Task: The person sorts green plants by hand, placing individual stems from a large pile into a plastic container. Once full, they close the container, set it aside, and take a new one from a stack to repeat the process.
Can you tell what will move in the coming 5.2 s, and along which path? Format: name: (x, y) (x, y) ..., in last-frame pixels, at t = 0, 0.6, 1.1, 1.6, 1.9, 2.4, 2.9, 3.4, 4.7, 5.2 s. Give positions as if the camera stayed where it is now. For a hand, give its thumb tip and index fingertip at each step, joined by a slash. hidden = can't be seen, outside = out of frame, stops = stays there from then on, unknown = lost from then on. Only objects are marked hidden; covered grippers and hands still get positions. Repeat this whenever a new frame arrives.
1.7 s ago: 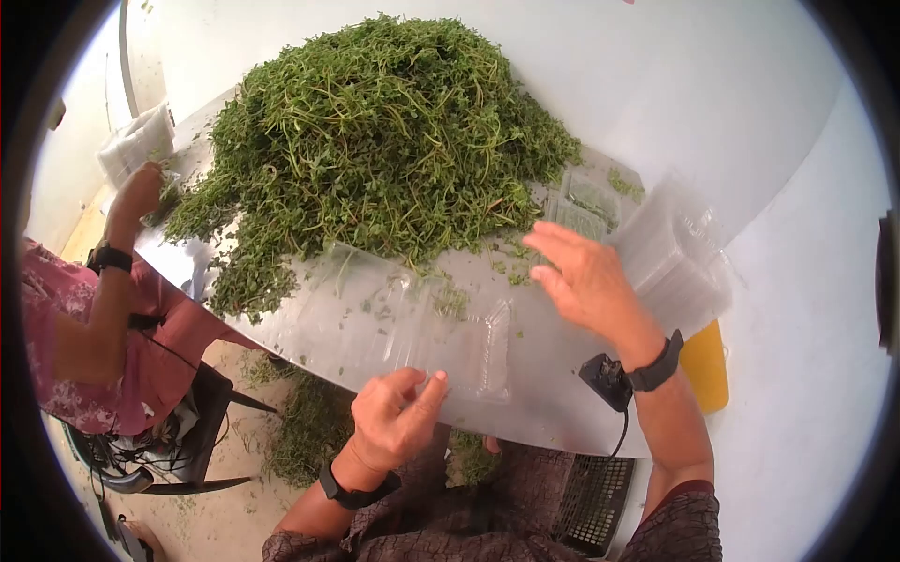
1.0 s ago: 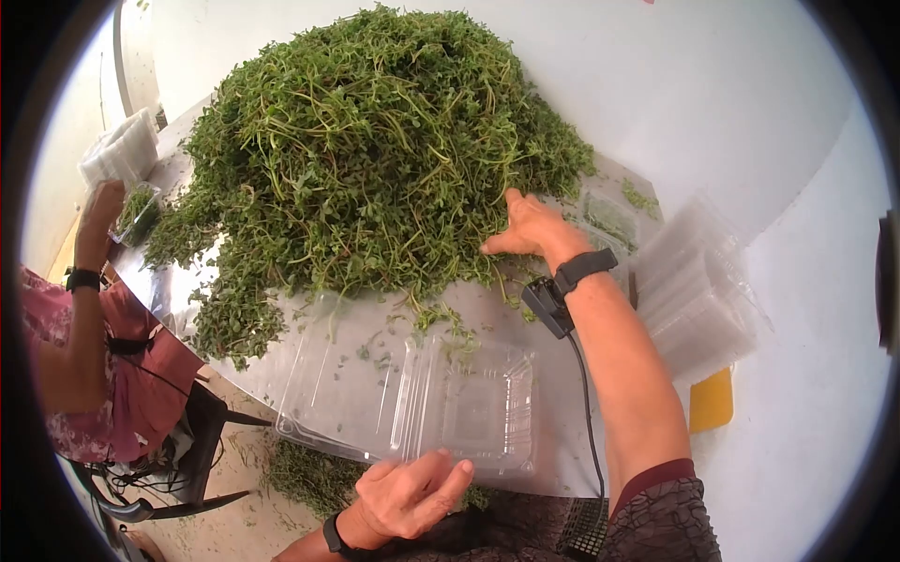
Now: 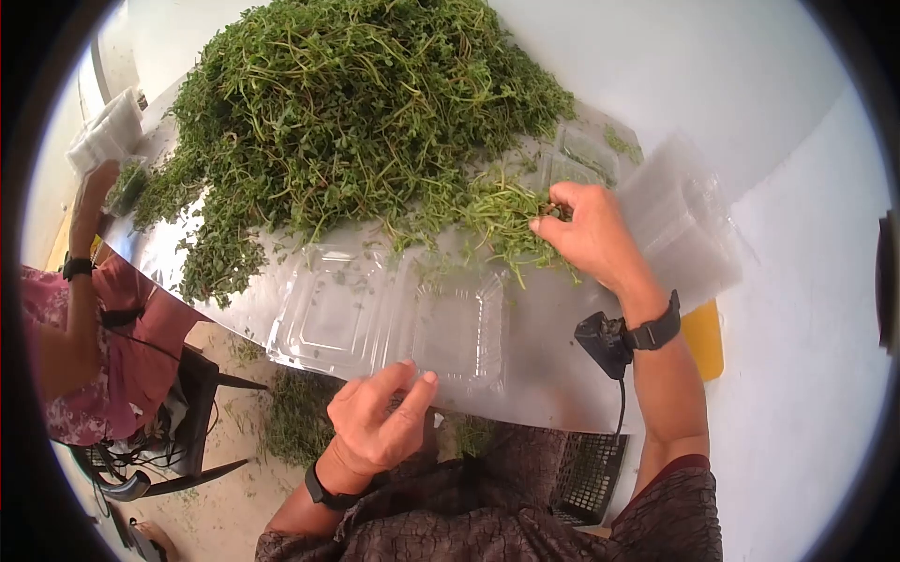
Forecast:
clear plastic clamshell container: (391, 320) (405, 301) (410, 286) (410, 314) (415, 302) (423, 298) (419, 294) (415, 304) (439, 299) (433, 289)
loose clump of green stems: (503, 221) (555, 287) (563, 287) (553, 289) (548, 283) stops
curved leafy green sprig: hidden hidden hidden hidden (604, 309) (594, 339) (626, 297) (582, 280) (475, 330) (475, 330)
left hand: (403, 394)/(430, 376) (413, 392)/(446, 376) (419, 379)/(450, 361) (426, 387)/(458, 373) (432, 394)/(464, 376) (419, 383)/(452, 367) (419, 376)/(447, 352) (435, 386)/(458, 369) (451, 419)/(477, 396) (451, 409)/(459, 385)
right hand: (538, 222)/(556, 217) (598, 283)/(594, 271) (612, 282)/(615, 266) (591, 288)/(595, 282) (622, 268)/(621, 259) (582, 319)/(591, 296) (642, 278)/(637, 273) (601, 277)/(590, 264) (589, 313)/(599, 297) (557, 287)/(555, 269)

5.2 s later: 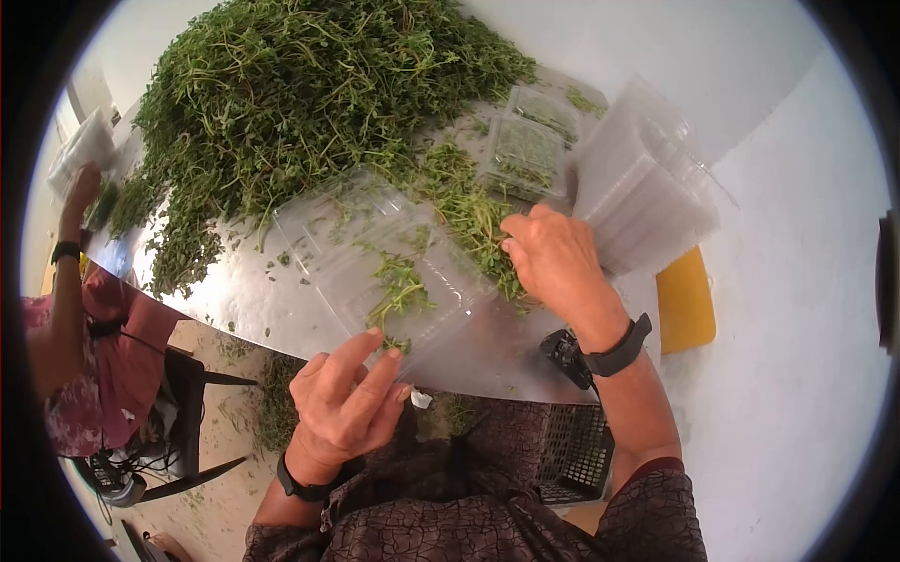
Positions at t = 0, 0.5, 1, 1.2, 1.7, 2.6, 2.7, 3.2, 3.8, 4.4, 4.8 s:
clear plastic clamshell container: (377, 259) (377, 257) (376, 256) (372, 251) (372, 251) (372, 251) (372, 251) (372, 251) (360, 249) stops
small sprig with reddish stem: hidden (552, 208) (593, 216) (574, 277) (507, 420) (449, 331) (440, 317) (400, 297) stops
left hand: (397, 381)/(396, 353) (392, 381)/(398, 357) (407, 383)/(405, 355) (423, 405)/(426, 369) (448, 432)/(483, 399) (391, 355)/(408, 346) (377, 340)/(393, 335) (382, 320)/(387, 288) (394, 353)/(397, 327) stops
right hand: (511, 247)/(507, 229) (575, 214)/(562, 220) (615, 223)/(594, 216) (602, 276)/(575, 273) (526, 417)/(511, 417) (459, 310)/(443, 319) (462, 274)/(442, 279) (495, 243)/(479, 219) (506, 248)/(534, 243) (540, 253)/(550, 256) (537, 263)/(546, 262)

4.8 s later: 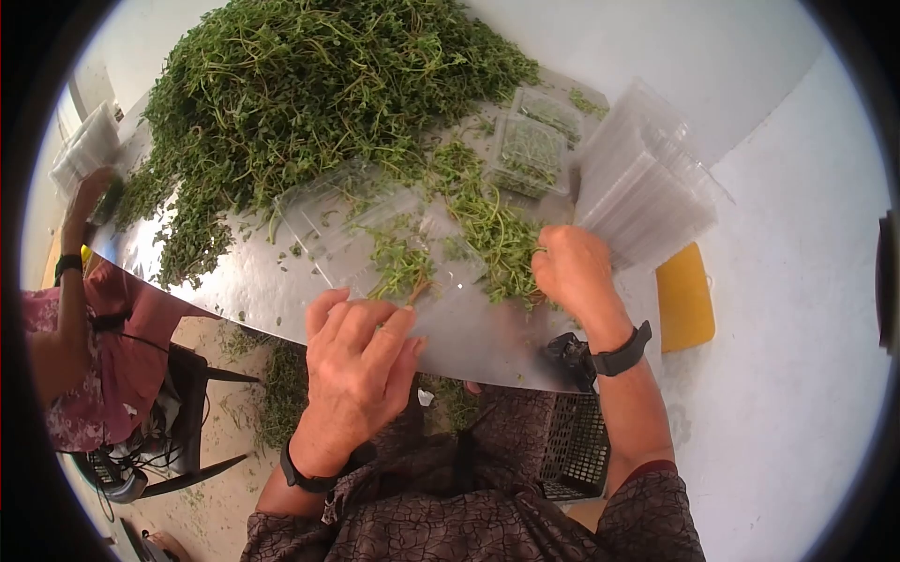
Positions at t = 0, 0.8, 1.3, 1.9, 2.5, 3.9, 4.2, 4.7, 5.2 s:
thin leafy green sprig: (532, 256) (584, 191) (428, 252) (419, 279) hidden hidden hidden hidden hidden
small bunch of green sprigs: hidden hidden hidden hidden hidden (553, 182) (549, 187) (578, 192) (540, 240)
left hand: (403, 343)/(411, 317) (396, 341)/(406, 315) (383, 346)/(389, 322) (402, 350)/(402, 313) (428, 335)/(409, 311) (419, 342)/(411, 294) (420, 342)/(415, 293) (536, 346)/(541, 307) (567, 265)/(543, 235)
right hand: (542, 257)/(551, 255) (588, 206)/(577, 210) (448, 249)/(445, 236) (495, 272)/(489, 263) (513, 333)/(509, 308) (586, 187)/(581, 194) (585, 202)/(575, 208) (607, 214)/(589, 218) (565, 281)/(560, 273)

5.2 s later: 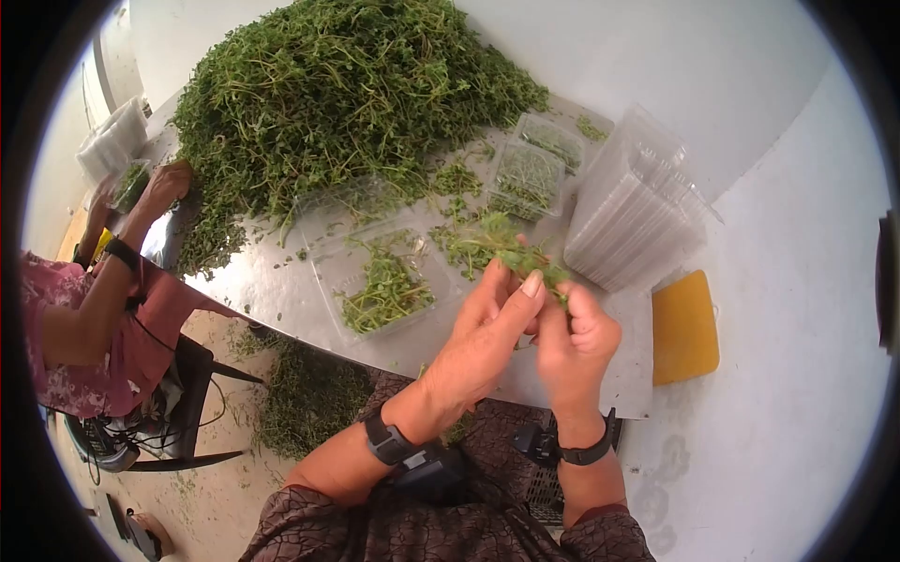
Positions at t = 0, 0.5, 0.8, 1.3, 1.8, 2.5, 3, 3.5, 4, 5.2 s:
small bunch of green sprigs: (517, 256) (484, 271) (483, 282) (463, 309) (282, 299) (291, 309) (386, 330) (444, 382) (407, 369) (283, 318)
single green stem with leafy tip: hidden hidden hidden hidden hidden hidden hidden (422, 331) (458, 329) (412, 260)
left hand: (537, 278)/(526, 252) (492, 256)/(524, 261) (490, 271)/(521, 277) (484, 316)/(507, 324) (299, 284)/(335, 308) (316, 326)/(344, 318) (400, 359)/(411, 349) (442, 407)/(424, 403) (417, 384)/(435, 403) (299, 323)/(325, 336)
right hand: (541, 295)/(537, 288) (523, 337)/(536, 308) (538, 315)/(549, 290) (526, 343)/(518, 329) (510, 271)/(488, 261) (418, 270)/(413, 261) (402, 312)/(407, 263) (426, 341)/(440, 317) (470, 311)/(465, 302) (443, 242)/(433, 242)

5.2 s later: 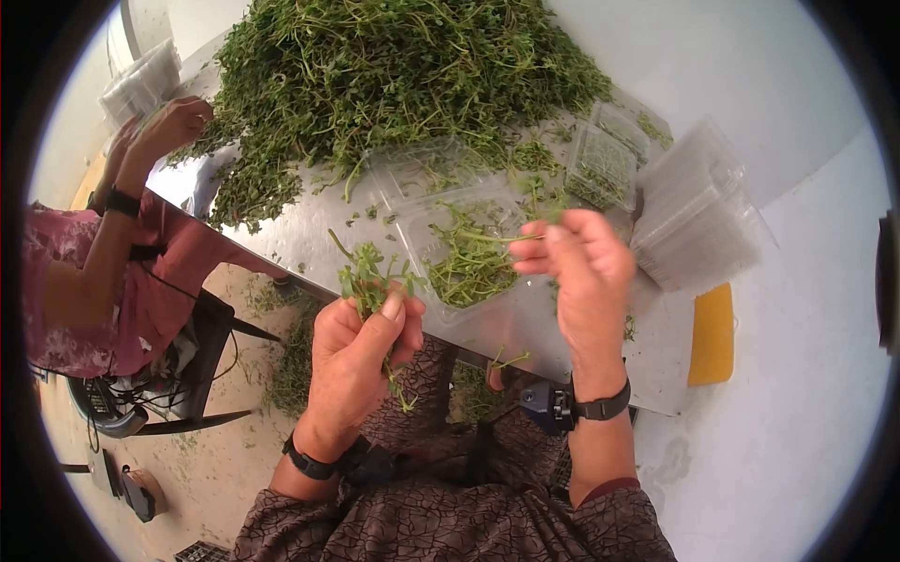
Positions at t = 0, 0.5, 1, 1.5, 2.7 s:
small bunch of green sprigs: (370, 285) (390, 288) (431, 294) (497, 335) (435, 319)
left hand: (392, 293)/(418, 309) (414, 304)/(436, 308) (455, 312)/(473, 304) (503, 362)/(519, 371) (449, 334)/(473, 351)
right hand: (554, 223)/(542, 221) (566, 235)/(559, 232) (528, 271)/(533, 270) (520, 312)/(510, 281) (603, 251)/(588, 243)

